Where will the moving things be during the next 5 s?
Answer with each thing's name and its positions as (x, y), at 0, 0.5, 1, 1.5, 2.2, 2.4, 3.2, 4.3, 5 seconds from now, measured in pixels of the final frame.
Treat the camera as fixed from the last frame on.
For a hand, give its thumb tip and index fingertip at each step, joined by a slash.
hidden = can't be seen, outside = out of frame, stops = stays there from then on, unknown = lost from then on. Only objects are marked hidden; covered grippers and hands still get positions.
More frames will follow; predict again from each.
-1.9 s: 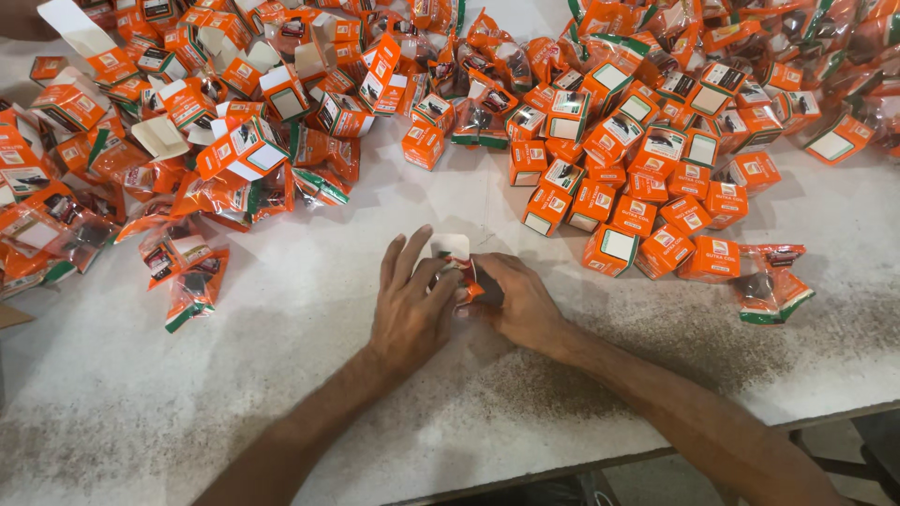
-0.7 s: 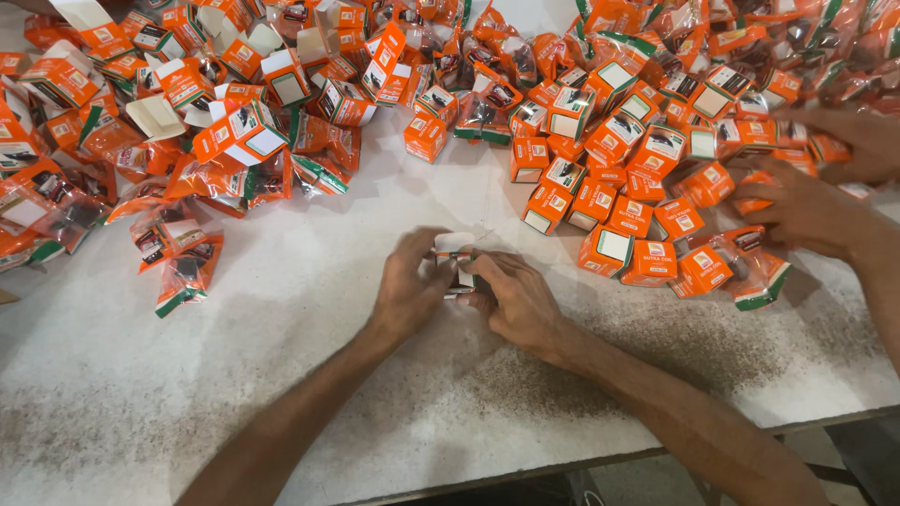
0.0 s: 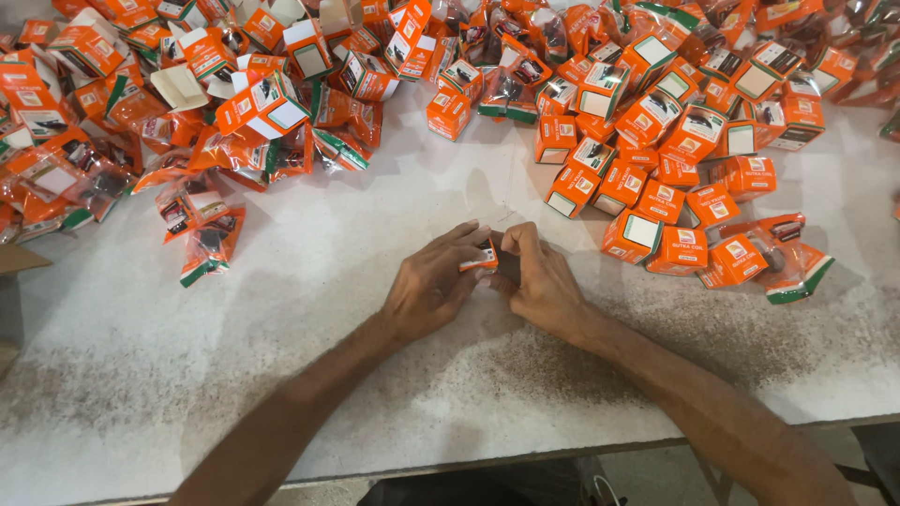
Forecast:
small orange carton: (487, 260) (486, 263) (559, 160) hidden hidden hidden hidden hidden hidden
orange and clear plastic pouch: (342, 145) (342, 145) (342, 145) (342, 145) (382, 206) (419, 225) (484, 270) hidden hidden
left hand: (472, 279)/(483, 254) (471, 274)/(476, 263) (353, 186)/(342, 141) (422, 203)/(410, 182) (385, 222)/(379, 192) (419, 238)/(406, 216) (469, 262)/(487, 244) (475, 258)/(482, 233) (469, 283)/(479, 273)
right hand: (487, 279)/(511, 244) (489, 284)/(491, 256) (533, 206)/(568, 170) (487, 272)/(493, 215) (489, 292)/(498, 236) (482, 299)/(498, 240) (476, 291)/(499, 245) (494, 282)/(496, 251) (492, 284)/(501, 243)

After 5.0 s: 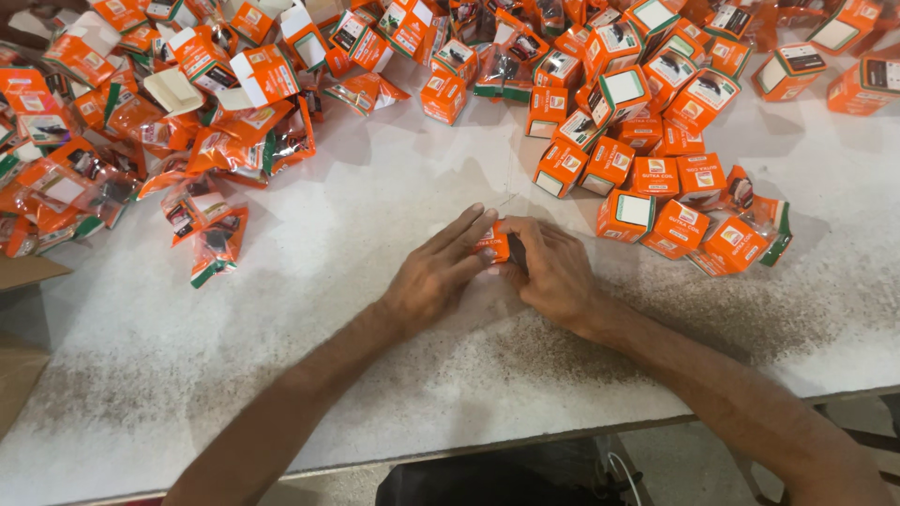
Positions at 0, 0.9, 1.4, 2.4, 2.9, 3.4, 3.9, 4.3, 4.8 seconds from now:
small orange carton: hidden hidden hidden (468, 80) (468, 80) (468, 80) (468, 80) (468, 80) (415, 182)
orange and clear plastic pouch: hidden hidden hidden (589, 92) (526, 151) stops
small orange carton: (626, 215) (626, 215) (741, 213) (716, 213) stops
small orange carton: (676, 228) (676, 228) (763, 255) (782, 262) stops
small orange carton: (731, 245) (731, 245) (818, 288) (837, 306) stops
left hand: (475, 268)/(484, 258) (491, 89)/(479, 53) (677, 74)/(648, 35) (581, 108)/(579, 31) (558, 25)/outside (499, 100)/(495, 26) outside outside (421, 211)/(415, 153)
right hand: (499, 267)/(505, 225) (520, 223)/(525, 180) (618, 189)/(641, 143) (589, 170)/(618, 120) (562, 190)/(576, 130) (567, 185)/(576, 129) (556, 183)/(563, 131) (561, 185)/(567, 133) (553, 194)/(567, 137)

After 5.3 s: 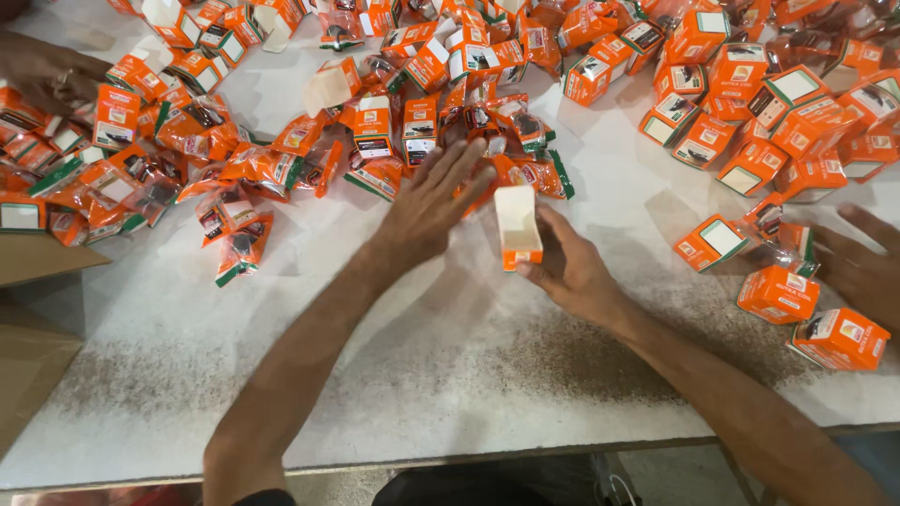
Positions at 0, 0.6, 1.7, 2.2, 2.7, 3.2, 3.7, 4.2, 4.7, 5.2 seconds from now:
small orange carton: (520, 236) (517, 261) (503, 258) (499, 259) (506, 264) (505, 259) (659, 151) stops
orange and clear plastic pouch: (471, 212) (476, 254) (497, 257) (498, 258) hidden hidden hidden hidden hidden hidden
small orange carton: (373, 128) (373, 128) (373, 128) (373, 128) (373, 128) (373, 128) (382, 100) (583, 205) (515, 246) (526, 261)
orange and clear plastic pouch: (540, 173) (540, 173) (540, 173) (540, 173) (540, 173) (540, 173) (540, 173) (545, 171) (475, 223) (507, 266)
left hand: (453, 215)/(487, 178) (482, 267)/(469, 245) (493, 255)/(482, 239) (480, 260)/(486, 252) (498, 283)/(504, 254) (494, 292)/(501, 274) (407, 145)/(373, 101) (534, 197)/(550, 158) (445, 236)/(436, 210) (487, 281)/(480, 269)
right hand: (517, 270)/(525, 212) (506, 287)/(513, 248) (498, 292)/(509, 242) (512, 290)/(506, 255) (512, 285)/(528, 250) (509, 288)/(515, 271) (533, 256)/(547, 202) (563, 229)/(581, 201) (504, 280)/(518, 221) (519, 291)/(520, 241)

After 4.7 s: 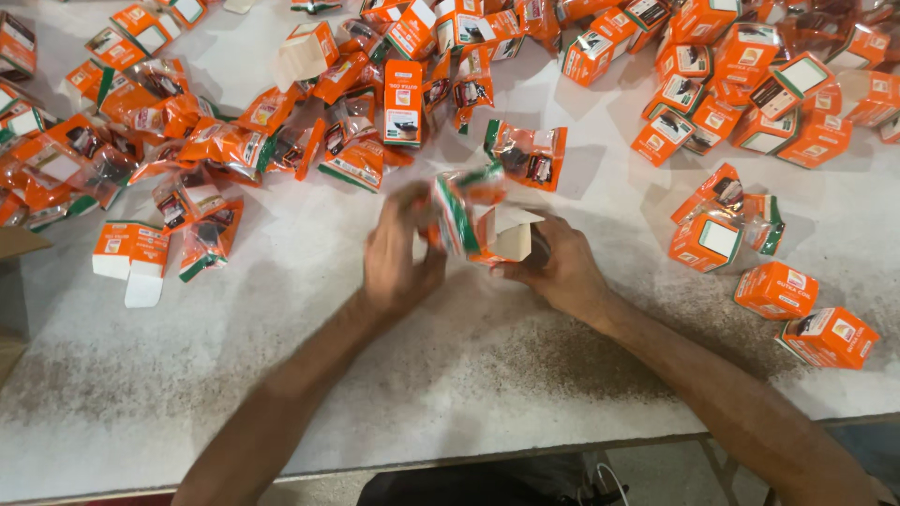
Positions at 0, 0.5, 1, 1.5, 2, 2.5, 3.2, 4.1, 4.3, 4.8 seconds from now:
small orange carton: (509, 236) (519, 252) (505, 242) (499, 243) (493, 244) (492, 248) (500, 251) (658, 166) stops
orange and clear plastic pouch: (467, 211) (502, 259) (489, 235) (492, 239) (491, 241) hidden hidden hidden hidden hidden
small orange carton: (402, 103) (402, 103) (402, 103) (402, 103) (402, 103) (402, 103) (402, 103) (557, 196) (602, 167) (514, 235)
orange and clear plastic pouch: (526, 152) (526, 152) (526, 152) (526, 152) (526, 152) (526, 152) (526, 152) (526, 152) (540, 160) (470, 179)
left hand: (433, 224)/(425, 198) (480, 275)/(474, 263) (503, 258)/(501, 249) (496, 250)/(493, 234) (494, 237)/(478, 227) (478, 238)/(480, 240) (491, 268)/(495, 248) (512, 181)/(509, 153) (530, 175)/(547, 138) (455, 192)/(455, 177)
right hand: (496, 271)/(512, 208) (511, 282)/(513, 230) (503, 281)/(506, 231) (498, 284)/(504, 229) (502, 277)/(520, 216) (512, 279)/(503, 241) (505, 275)/(515, 241) (564, 226)/(559, 187) (596, 197)/(622, 162) (516, 258)/(522, 219)

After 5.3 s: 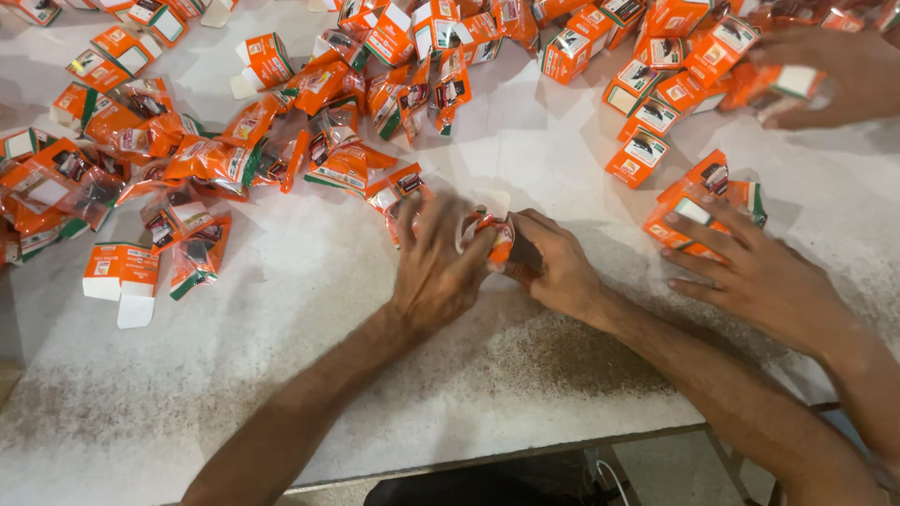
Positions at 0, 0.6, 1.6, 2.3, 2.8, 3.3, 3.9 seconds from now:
small orange carton: (495, 239) (488, 235) (490, 238) (499, 241) (493, 236) (595, 128) (595, 128)
small orange carton: (121, 270) (121, 270) (121, 270) (121, 270) (121, 270) (190, 229) (490, 244)
orange and clear plastic pouch: (399, 194) (399, 194) (399, 194) (399, 194) (399, 194) (399, 194) (423, 208)
left hand: (487, 257)/(489, 230) (492, 235)/(486, 217) (495, 223)/(493, 212) (490, 261)/(492, 245) (455, 266)/(463, 244) (255, 244)/(261, 231) (407, 220)/(426, 192)
right hand: (498, 268)/(495, 223) (493, 268)/(503, 212) (505, 263)/(508, 239) (502, 264)/(516, 229) (514, 241)/(524, 190) (487, 287)/(491, 212) (495, 279)/(498, 231)

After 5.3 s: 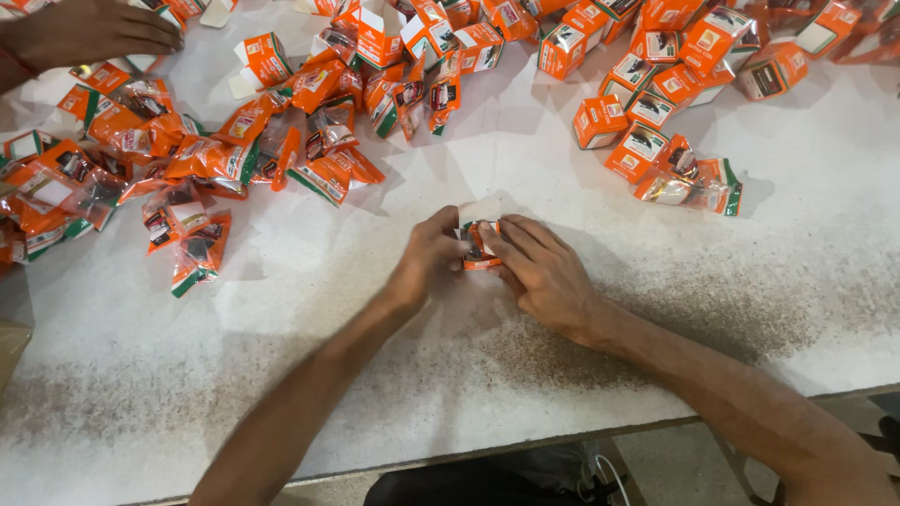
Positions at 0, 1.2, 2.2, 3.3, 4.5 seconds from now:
small orange carton: (480, 243) (483, 247) (641, 153) stops
orange and clear plastic pouch: (335, 174) (335, 174) (322, 164) (503, 235) (481, 235)
left hand: (465, 238)/(476, 229) (475, 277)/(483, 252) (402, 201)/(395, 157) (507, 256)/(500, 225) (462, 238)/(475, 226)
right hand: (499, 274)/(487, 228) (494, 268)/(487, 215) (491, 258)/(498, 203) (495, 267)/(501, 219) (498, 270)/(492, 228)

